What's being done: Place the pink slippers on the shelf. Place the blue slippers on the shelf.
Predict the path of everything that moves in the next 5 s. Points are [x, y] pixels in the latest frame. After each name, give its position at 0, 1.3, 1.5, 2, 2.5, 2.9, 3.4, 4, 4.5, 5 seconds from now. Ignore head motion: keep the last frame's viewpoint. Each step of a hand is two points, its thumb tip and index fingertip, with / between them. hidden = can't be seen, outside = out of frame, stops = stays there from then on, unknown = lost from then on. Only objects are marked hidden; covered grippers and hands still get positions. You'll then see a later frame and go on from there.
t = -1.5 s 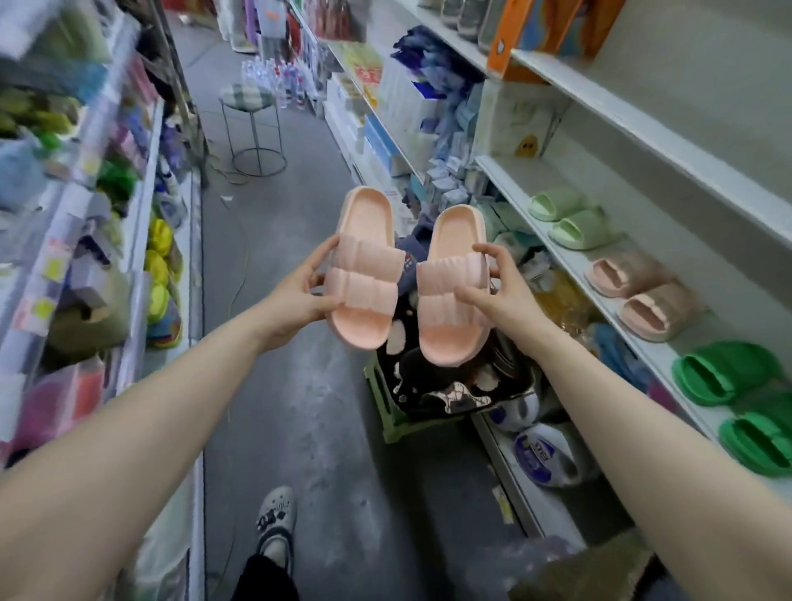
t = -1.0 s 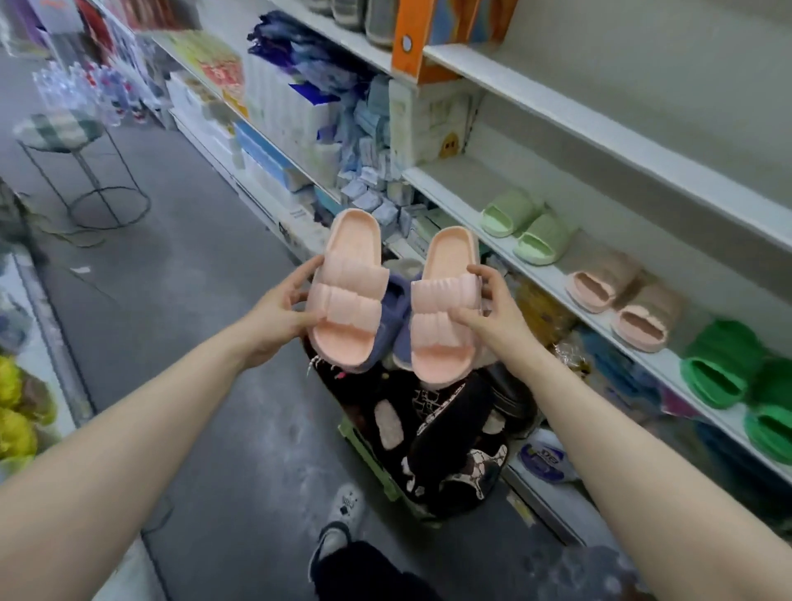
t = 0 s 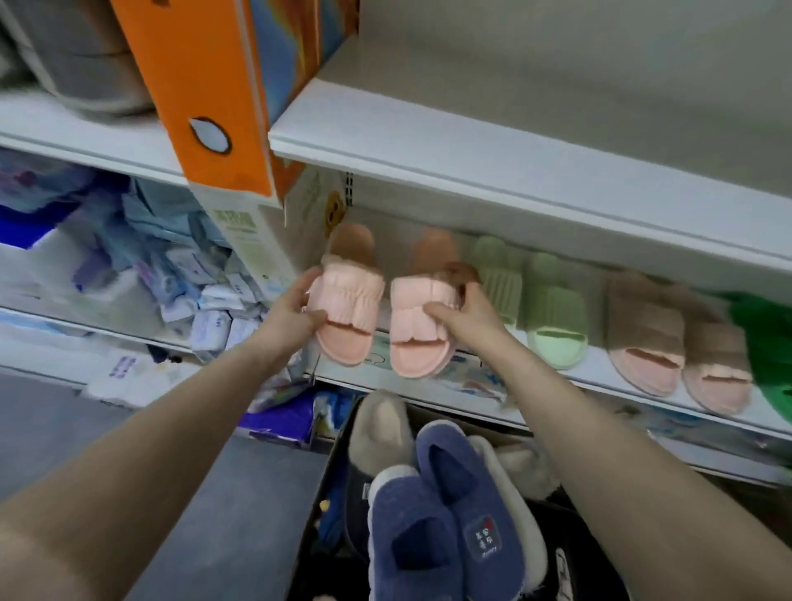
pink ruffled slide slipper: [423, 306] [414, 288] stops
blue knit slipper with patch: [415, 545] [415, 545] [415, 545] [413, 576] [466, 534] [446, 521] [468, 541] [495, 569] [576, 501] [481, 160]
blue knit slipper with patch: [473, 511] [473, 511] [473, 511] [479, 518] [551, 561] [549, 557] [555, 563] outside outside [734, 156]
left hand: [320, 318]/[324, 273] [359, 367]/[356, 321] [384, 459]/[384, 420] outside/[407, 589] [452, 542]/[463, 516] [458, 589]/[421, 540] [455, 578]/[434, 534] outside/[437, 540] [497, 568]/[450, 437] [420, 192]/[381, 143]
right hand: [426, 306]/[446, 281] [466, 348]/[455, 312] [502, 432]/[488, 399] [477, 530]/[488, 512] [550, 560]/[567, 525] [555, 587]/[562, 545] [567, 591]/[575, 533] outside/[691, 542] outside [765, 161]/[767, 125]

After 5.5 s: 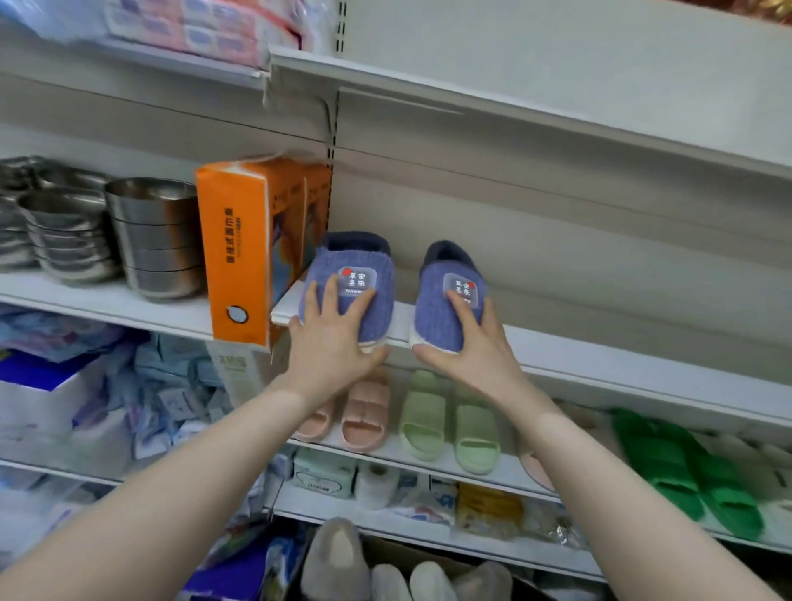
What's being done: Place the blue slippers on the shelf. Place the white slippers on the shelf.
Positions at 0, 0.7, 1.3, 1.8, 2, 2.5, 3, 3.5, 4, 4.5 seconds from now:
blue knit slipper with patch: [350, 285] [347, 263] [341, 270] stops
blue knit slipper with patch: [448, 295] [424, 271] [426, 277] stops
white bunny slipper: [390, 584] [390, 584] [390, 584] [390, 584] [390, 584] outside outside [453, 590] [514, 421] [537, 342]
white bunny slipper: [432, 582] [432, 582] [432, 582] [432, 582] [432, 582] outside outside [546, 576] [615, 426] [595, 344]
left hand: [388, 347]/[369, 285] [365, 315]/[358, 262] [377, 422]/[377, 381] outside outside outside outside outside [500, 480]/[480, 442] [557, 363]/[513, 342]
right hand: [419, 345]/[449, 292] [397, 315]/[425, 267] [469, 424]/[469, 383] outside outside outside outside outside [686, 506]/[692, 446] [616, 383]/[633, 337]

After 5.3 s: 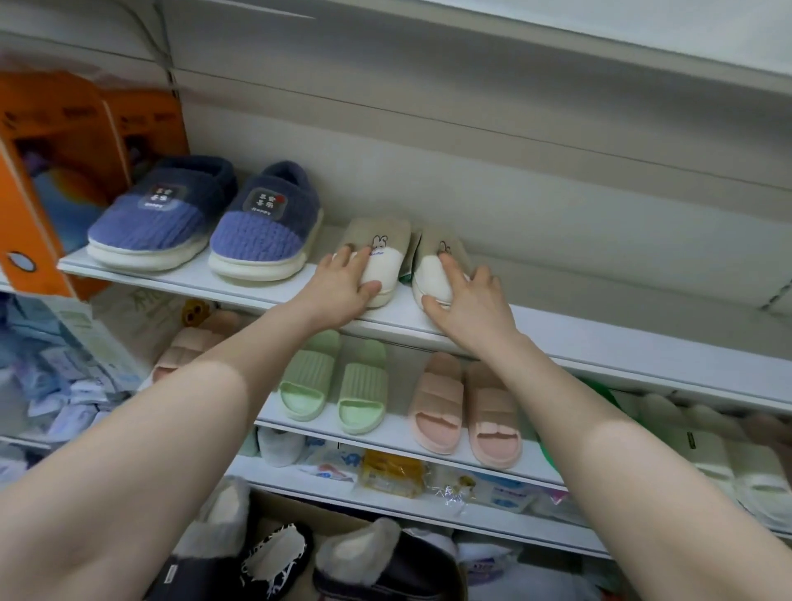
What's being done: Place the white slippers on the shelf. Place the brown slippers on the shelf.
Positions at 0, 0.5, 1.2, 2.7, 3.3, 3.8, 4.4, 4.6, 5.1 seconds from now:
brown fur-lined slipper: [204, 545] [204, 545] [204, 545] outside outside outside outside [306, 565] [540, 384]
brown fur-lined slipper: [384, 560] [384, 560] [384, 560] outside outside outside outside outside [710, 443]
left hand: [374, 282]/[363, 246] [327, 347]/[329, 302] outside outside outside outside outside/[227, 554] outside/[281, 505] [520, 407]/[488, 331]
right hand: [429, 295]/[446, 253] [429, 338]/[443, 299] outside/[259, 574] outside outside outside outside outside [720, 470]/[748, 413]

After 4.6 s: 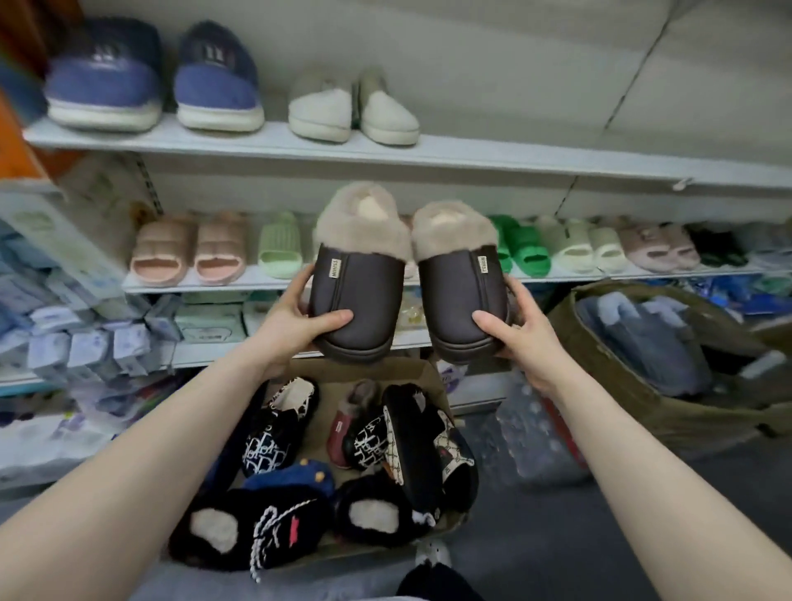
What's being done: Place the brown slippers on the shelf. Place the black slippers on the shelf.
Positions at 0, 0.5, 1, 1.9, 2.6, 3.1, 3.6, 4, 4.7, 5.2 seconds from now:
brown fur-lined slipper: [359, 273] [464, 137] [489, 124] [468, 111] [462, 119] stops
brown fur-lined slipper: [460, 281] [556, 156] [552, 133] [528, 111] [527, 121] stops
black slide with beige SMILE strap: [410, 449] [410, 449] [410, 449] [410, 449] [410, 449] [410, 449] [405, 426] [421, 429] [404, 468] [407, 445]
black slide with beige SMILE strap: [454, 459] [454, 459] [454, 459] [454, 459] [454, 459] [454, 459] [454, 459] [454, 459] [445, 449] [461, 439]
left hand: [346, 319]/[323, 267] [466, 154]/[436, 119] [524, 147]/[478, 102] [489, 146]/[471, 97] [429, 243]/[423, 219] [327, 453]/[321, 430] [324, 510]/[317, 485] [385, 460]/[372, 438] [381, 496]/[376, 454] [385, 479]/[382, 436]
right hand: [474, 319]/[497, 275] [573, 171]/[586, 141] [553, 143]/[571, 104] [519, 139]/[528, 101] [486, 254]/[485, 228] [400, 423]/[396, 394] [394, 466]/[412, 414] [429, 429]/[435, 400] [448, 456]/[457, 436] [472, 444]/[479, 419]

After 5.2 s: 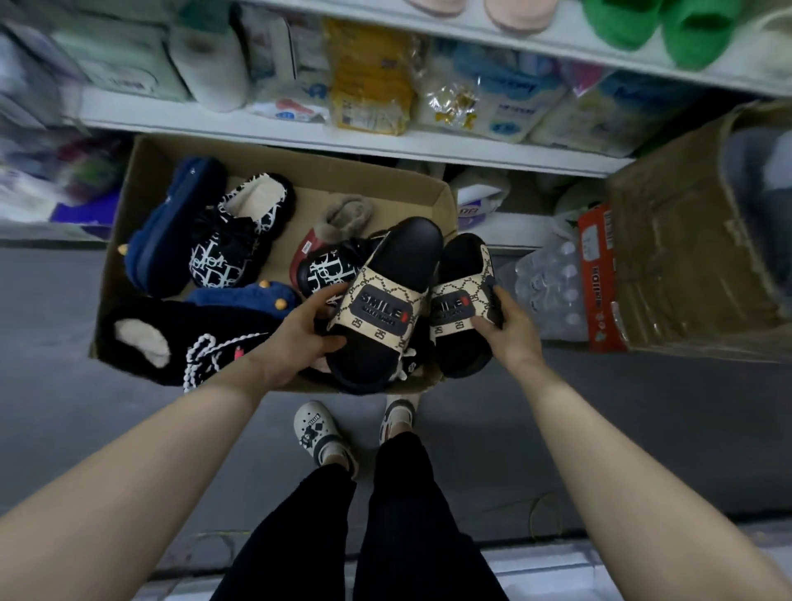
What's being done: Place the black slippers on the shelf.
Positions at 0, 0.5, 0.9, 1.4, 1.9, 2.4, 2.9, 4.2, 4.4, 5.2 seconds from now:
black slide with beige SMILE strap: [384, 304] [400, 191] outside outside outside outside outside hidden hidden hidden
black slide with beige SMILE strap: [462, 305] [551, 221] outside hidden outside outside outside hidden hidden hidden
black slipper with white letter pattern: [337, 269] [337, 269] [337, 269] [337, 269] [337, 269] [337, 269] [337, 269] [337, 269] [337, 269] [358, 263]
left hand: [341, 343]/[349, 288] [355, 260]/[351, 180] [491, 47]/outside outside outside outside outside [482, 12]/outside [304, 215]/[287, 179] [229, 349]/[183, 323]
right hand: [472, 318]/[494, 287] [578, 252]/[612, 205] outside unknown

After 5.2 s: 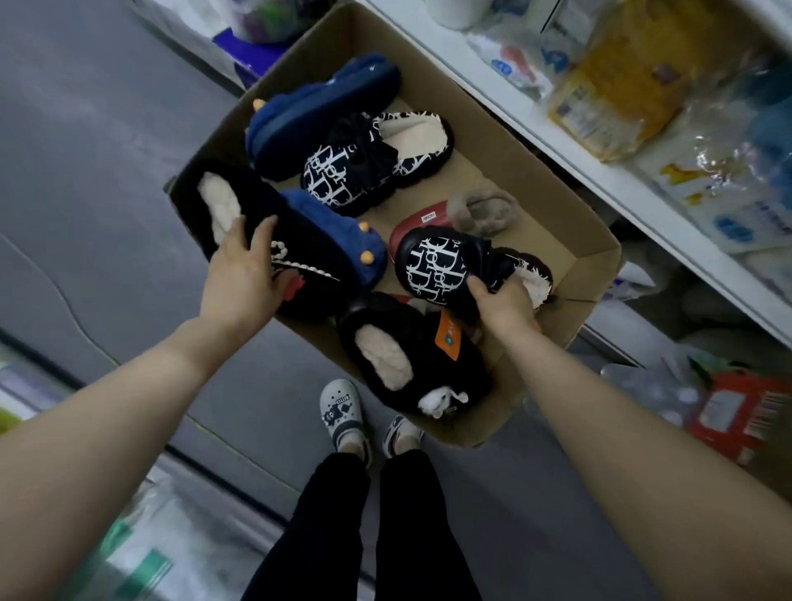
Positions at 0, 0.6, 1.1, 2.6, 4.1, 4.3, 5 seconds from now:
black fluffy slipper with laces: [257, 242] [269, 237] [341, 276] [388, 342] [345, 375] [345, 371] [355, 401]
black fluffy slipper with pompom figure: [411, 356] [402, 359] [463, 314] [474, 327] [426, 391] [427, 397] [456, 399]
black slipper with white letter pattern: [470, 270] [488, 315] stops
left hand: [293, 274]/[268, 218] [293, 267]/[284, 207] [319, 295]/[360, 246] [387, 385]/[347, 343] [339, 424]/[317, 357] [337, 418]/[311, 358] [341, 444]/[315, 380]
right hand: [471, 274]/[495, 276] [412, 325]/[451, 284] [497, 313]/[502, 291] [486, 392]/[473, 368] [421, 453]/[488, 405] [457, 456]/[498, 428] [466, 482]/[510, 420]

